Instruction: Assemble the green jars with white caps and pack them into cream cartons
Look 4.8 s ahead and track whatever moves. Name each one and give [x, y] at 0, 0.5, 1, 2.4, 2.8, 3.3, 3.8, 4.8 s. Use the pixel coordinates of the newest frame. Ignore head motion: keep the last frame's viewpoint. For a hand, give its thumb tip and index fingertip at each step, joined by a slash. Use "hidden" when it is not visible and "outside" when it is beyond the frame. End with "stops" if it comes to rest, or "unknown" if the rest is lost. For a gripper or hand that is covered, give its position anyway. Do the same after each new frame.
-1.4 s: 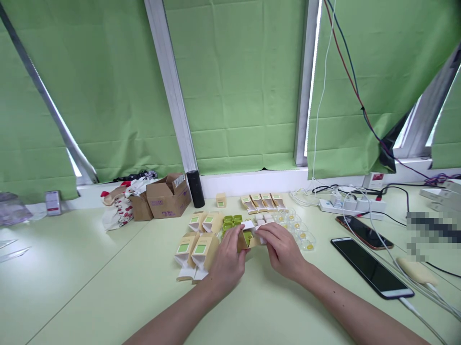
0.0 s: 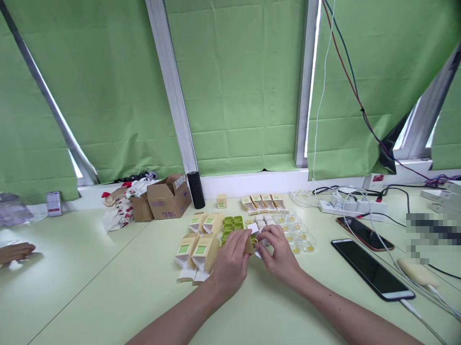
cream carton with green label: [249, 242] [249, 243] [245, 240] [238, 229] [238, 226] [249, 235] [256, 224] [252, 229]
green jar lid: [253, 241] [254, 240] [261, 235] [260, 255] stops
clear jar body with yellow decoration: hidden hidden [253, 237] [261, 264] stops
left hand: [244, 250]/[252, 230] [243, 249]/[251, 229] [241, 246]/[247, 225] [232, 228]/[234, 223] [234, 232]/[239, 226] [239, 233]/[243, 226] [249, 243]/[247, 225] [250, 246]/[245, 230]
right hand: [259, 243]/[257, 244] [261, 239]/[262, 245] [268, 230]/[267, 237] [264, 250]/[262, 253] [261, 247]/[258, 245] [255, 242]/[253, 238] [261, 232]/[258, 229] [254, 240]/[255, 233]

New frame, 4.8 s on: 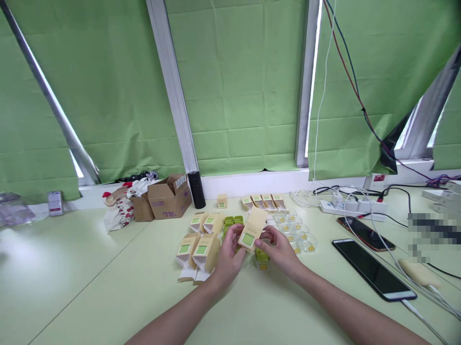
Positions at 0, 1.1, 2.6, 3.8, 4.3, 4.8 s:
cream carton with green label: [253, 229] [256, 226] [249, 234] [258, 237] [265, 250] [260, 231]
left hand: [251, 246]/[246, 229] [243, 238]/[245, 229] [245, 235]/[242, 228] [245, 244]/[243, 244] [245, 257]/[255, 257] [244, 244]/[251, 241]
right hand: [255, 239]/[255, 233] [260, 234]/[258, 231] [257, 237]/[259, 245] [261, 236]/[262, 229] [264, 235]/[263, 232] [264, 227]/[258, 234]

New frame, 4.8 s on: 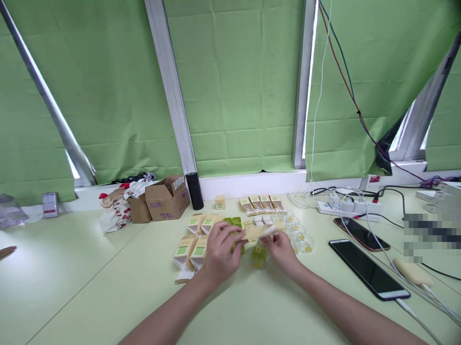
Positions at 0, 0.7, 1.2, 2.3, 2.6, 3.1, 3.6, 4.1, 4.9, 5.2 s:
cream carton with green label: [258, 232] [233, 202] hidden [234, 205] stops
green jar lid: [259, 253] [259, 253] [259, 253] [259, 253] [259, 253] [256, 248] [250, 235] stops
clear jar body with yellow decoration: [259, 263] [259, 263] [259, 263] [259, 263] [259, 264] [256, 258] [253, 243] [255, 241] stops
left hand: [242, 245]/[249, 242] [230, 199]/[226, 199] unknown
right hand: [262, 227]/[256, 235] [259, 235]/[257, 237] [258, 234]/[257, 236] [263, 230]/[262, 232] [262, 233]/[262, 233] [261, 236]/[261, 232] [254, 245]/[253, 234] [262, 237]/[258, 241] [260, 240]/[257, 232] [256, 244]/[258, 230]

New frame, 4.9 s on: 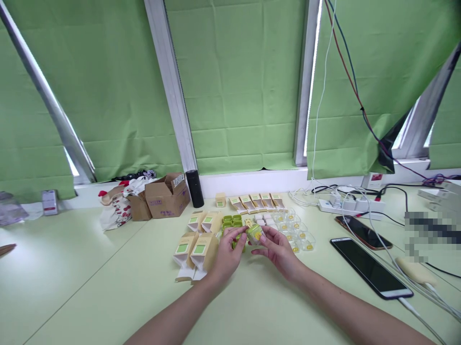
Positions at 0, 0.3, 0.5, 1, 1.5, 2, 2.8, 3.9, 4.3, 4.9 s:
green jar lid: [254, 232] [253, 233] [253, 233] [250, 235] [250, 239] [249, 241] [231, 228] [235, 230] [235, 230] [239, 235]
clear jar body with yellow decoration: [259, 237] [258, 239] [258, 237] [257, 237] [258, 241] [258, 242] [259, 238] [318, 257] stops
left hand: [247, 234]/[248, 227] [249, 238]/[249, 230] [250, 240]/[251, 229] [246, 234]/[247, 226] [246, 237]/[249, 240] [244, 239]/[248, 243] [230, 223]/[228, 230] [234, 227]/[233, 233] [235, 228]/[234, 233] [239, 236]/[237, 237]
right hand: [261, 238]/[257, 230] [257, 242]/[259, 228] [255, 245]/[261, 225] [256, 245]/[260, 227] [253, 253]/[254, 232] [253, 253]/[252, 232] [260, 243]/[259, 243] [328, 259]/[325, 264] [326, 251]/[319, 249] [256, 240]/[240, 229]

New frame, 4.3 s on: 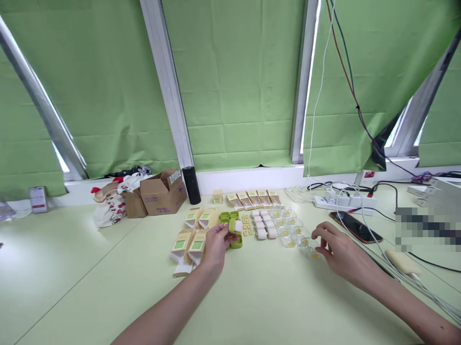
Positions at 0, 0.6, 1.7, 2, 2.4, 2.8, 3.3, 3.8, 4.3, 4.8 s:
green jar lid: [233, 226] [236, 230] [246, 229] [246, 233] [248, 234] [247, 233] [244, 233] stops
white cap: [238, 226] [242, 229] [251, 232] [252, 234] [247, 230] stops
left hand: [232, 224]/[231, 229] [237, 232]/[235, 233] [238, 225]/[235, 227] [247, 233]/[244, 226] [246, 230]/[245, 225] [244, 228]/[243, 225] [243, 230]/[245, 227] [245, 233]/[246, 226] stops
right hand: [321, 245]/[314, 243] [253, 236]/[237, 225] [249, 233]/[251, 227] [249, 238]/[251, 226] [250, 238]/[252, 222] [251, 238]/[250, 223] [251, 240]/[245, 227] stops

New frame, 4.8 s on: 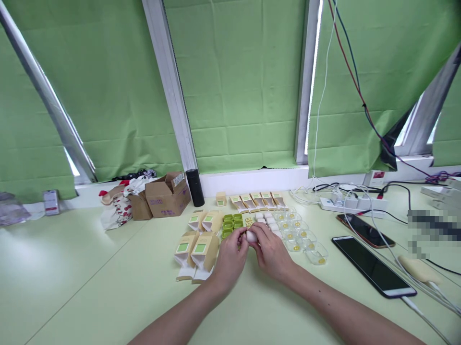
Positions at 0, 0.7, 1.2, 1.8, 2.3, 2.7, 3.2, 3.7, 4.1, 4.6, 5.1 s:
green jar lid: [246, 236] [248, 235] [246, 233] [235, 226] [236, 225] [236, 226] [237, 226] [238, 227] [239, 227] [243, 228] [246, 230]
white cap: [251, 236] [255, 235] [254, 232] [265, 221] [265, 222] [265, 222] [276, 237] [278, 244] stops
left hand: [247, 235]/[251, 232] [255, 239]/[252, 228] [251, 235]/[247, 226] [237, 227]/[234, 217] [239, 228]/[236, 218] [239, 228]/[236, 218] [239, 229]/[236, 219] [240, 229]/[236, 219] [241, 229]/[236, 219] [245, 234]/[239, 223] [247, 232]/[243, 235]
right hand: [254, 240]/[246, 230] [254, 237]/[251, 232] [257, 230]/[252, 228] [270, 218]/[265, 220] [265, 224]/[263, 218] [262, 226]/[268, 214] [284, 243]/[273, 236] [289, 247]/[280, 249] [282, 245]/[276, 241] [270, 239]/[264, 230] [249, 243]/[248, 224]

